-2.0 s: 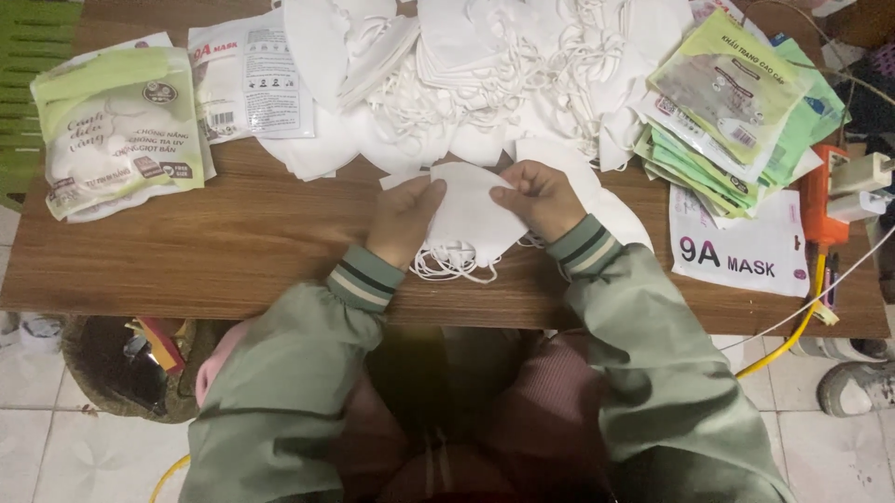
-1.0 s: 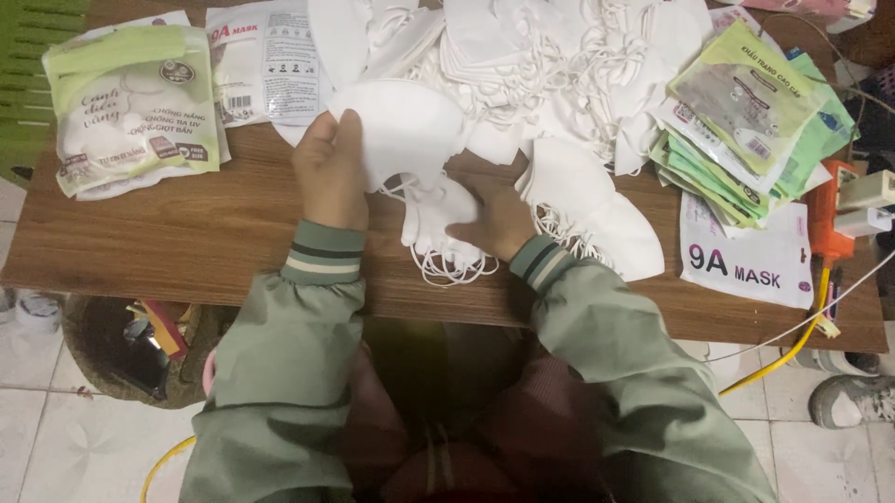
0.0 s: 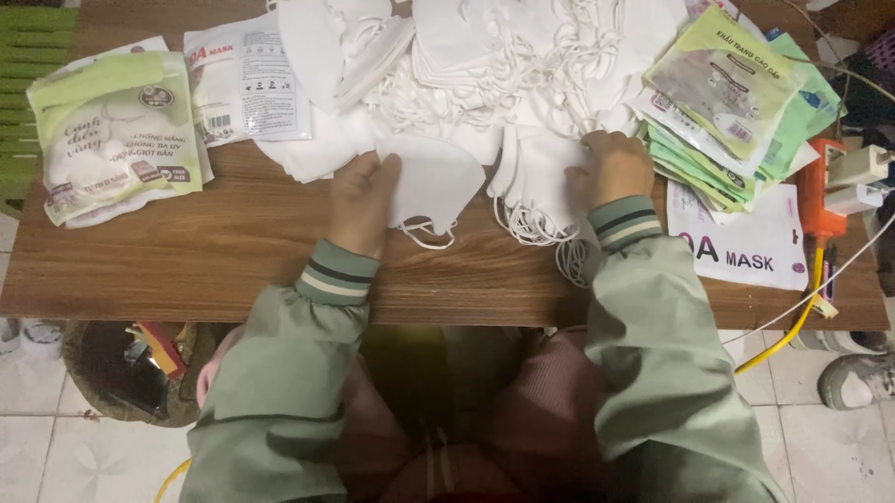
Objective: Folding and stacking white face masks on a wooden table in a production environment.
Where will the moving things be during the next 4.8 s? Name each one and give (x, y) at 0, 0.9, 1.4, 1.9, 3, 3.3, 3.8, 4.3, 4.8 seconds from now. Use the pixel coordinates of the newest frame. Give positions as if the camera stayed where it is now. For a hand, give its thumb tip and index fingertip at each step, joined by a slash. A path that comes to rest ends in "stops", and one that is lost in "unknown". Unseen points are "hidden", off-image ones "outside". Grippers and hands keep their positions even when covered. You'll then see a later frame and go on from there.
white face mask: (545, 168) (466, 201) (464, 203) (445, 198) hidden hidden hidden hidden hidden
white face mask: hidden hidden hidden hidden (527, 171) (527, 171) (513, 193) (467, 224) (462, 231)
left hand: (389, 165)/(400, 163) (437, 173)/(442, 169) (449, 174)/(451, 172) (408, 180)/(410, 130) (435, 177)/(436, 173) (429, 175)/(435, 169) (426, 182)/(423, 180) (434, 181)/(442, 182) (451, 194)/(451, 193)
right hand: (580, 171)/(587, 145) (488, 184)/(494, 177) (478, 189)/(484, 181) (546, 188)/(562, 158) (534, 185)/(549, 158) (534, 195)/(549, 171) (501, 194)/(521, 162) (466, 224)/(477, 196) (459, 232)/(466, 214)

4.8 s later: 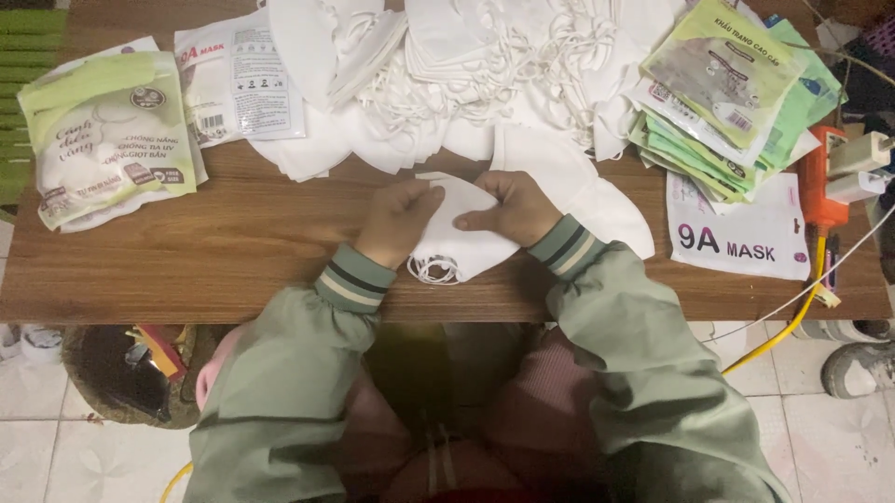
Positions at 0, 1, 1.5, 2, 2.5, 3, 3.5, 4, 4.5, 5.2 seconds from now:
white face mask: (459, 226) (444, 207) hidden hidden hidden hidden hidden hidden hidden hidden
white face mask: hidden (538, 162) (468, 201) (450, 206) (447, 205) (435, 203) hidden hidden hidden hidden
white face mask: hidden hidden hidden (513, 150) (528, 161) (513, 163) (457, 209) (450, 206) (447, 209) hidden
white face mask: hidden hidden hidden hidden hidden hidden (538, 145) (528, 159) (541, 136) (451, 207)
left hand: (446, 189)/(446, 188) (415, 176)/(421, 178) (424, 177)/(421, 178) (414, 177)/(416, 177) (420, 170)/(426, 173) (417, 170)/(419, 172) (428, 170)/(430, 170) (418, 175)/(422, 171) (418, 181)/(429, 165) (421, 175)/(420, 174)
right hand: (455, 227)/(462, 209) (569, 152)/(576, 142) (490, 185)/(490, 177) (518, 166)/(523, 155) (550, 157)/(557, 143) (547, 150)/(542, 140) (480, 191)/(478, 192) (543, 177)/(568, 143) (575, 124)/(579, 113) (517, 165)/(520, 150)

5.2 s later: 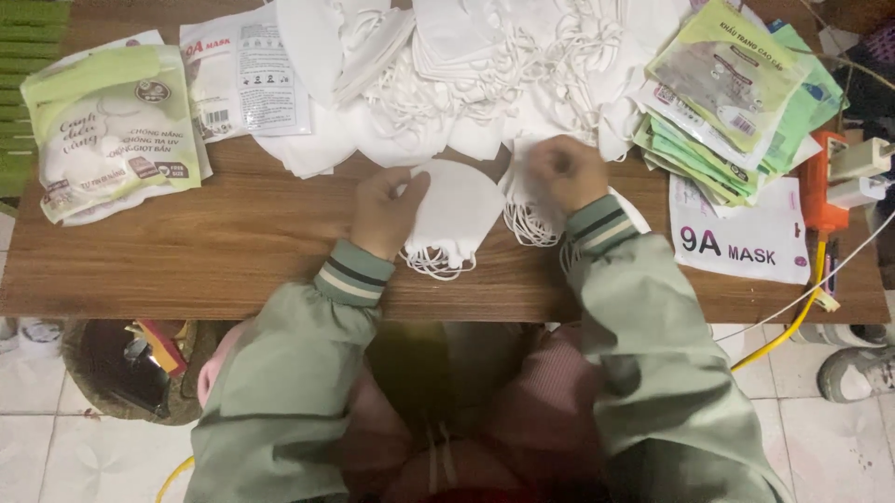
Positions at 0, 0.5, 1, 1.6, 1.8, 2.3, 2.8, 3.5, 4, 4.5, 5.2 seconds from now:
white face mask: hidden (538, 170) (509, 183) (466, 213) (465, 211) (464, 211) (462, 211) hidden hidden hidden hidden
white face mask: hidden hidden hidden hidden hidden (538, 169) (540, 171) (472, 200) (463, 207) stops
right hand: (523, 165)/(526, 150) (557, 179)/(580, 154) (532, 164)/(533, 155) (482, 191)/(485, 186) (504, 180)/(509, 163) (551, 184)/(577, 146) (574, 175)/(578, 161) (500, 182)/(503, 175) (536, 172)/(542, 161) (550, 191)/(580, 161) (555, 190)/(570, 168)

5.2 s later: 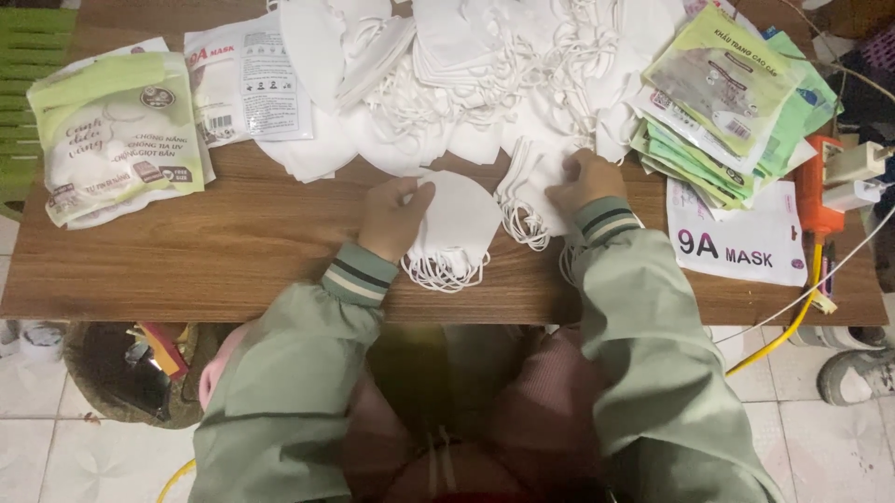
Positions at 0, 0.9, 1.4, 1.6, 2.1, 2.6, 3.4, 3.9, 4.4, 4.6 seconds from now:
white face mask: (540, 173) (476, 231) (470, 213) (468, 213) (447, 204) (443, 207) hidden hidden hidden hidden
white face mask: hidden hidden hidden hidden (544, 176) (522, 180) (460, 178) (459, 177) hidden hidden
white face mask: hidden hidden hidden hidden hidden hidden (537, 167) (534, 169) (503, 189) (482, 207)
left hand: (429, 187)/(423, 186) (463, 192)/(458, 192) (452, 202)/(442, 142) (446, 199)/(460, 179) (428, 187)/(432, 167) (433, 170)/(431, 163) (452, 140)/(447, 143) (444, 141)/(442, 144) (450, 156)/(441, 156) (464, 165)/(462, 167)
right hand: (552, 194)/(567, 171) (475, 199)/(481, 190) (467, 202)/(475, 186) (510, 183)/(511, 163) (564, 188)/(575, 157) (548, 159)/(546, 147) (544, 191)/(565, 157) (561, 172)/(563, 168) (536, 169)/(534, 158) (505, 177)/(502, 170)

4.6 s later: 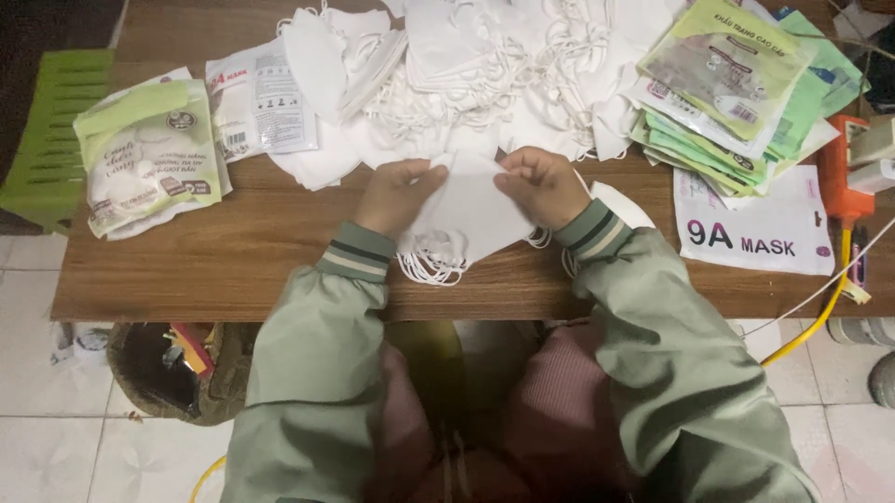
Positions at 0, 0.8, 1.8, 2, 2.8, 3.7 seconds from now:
white face mask: (473, 207) (453, 189) hidden hidden hidden hidden
white face mask: hidden (536, 171) (473, 183) (467, 193) (457, 189) (457, 195)
left hand: (451, 167)/(452, 169) (427, 162)/(426, 164) (428, 161)/(428, 162) (440, 161)/(441, 161) (429, 165)/(429, 143) (430, 169)/(437, 161)
right hand: (493, 177)/(490, 170) (549, 188)/(567, 160) (505, 165)/(506, 161) (491, 170)/(491, 164) (555, 182)/(561, 154) (572, 134)/(568, 132)

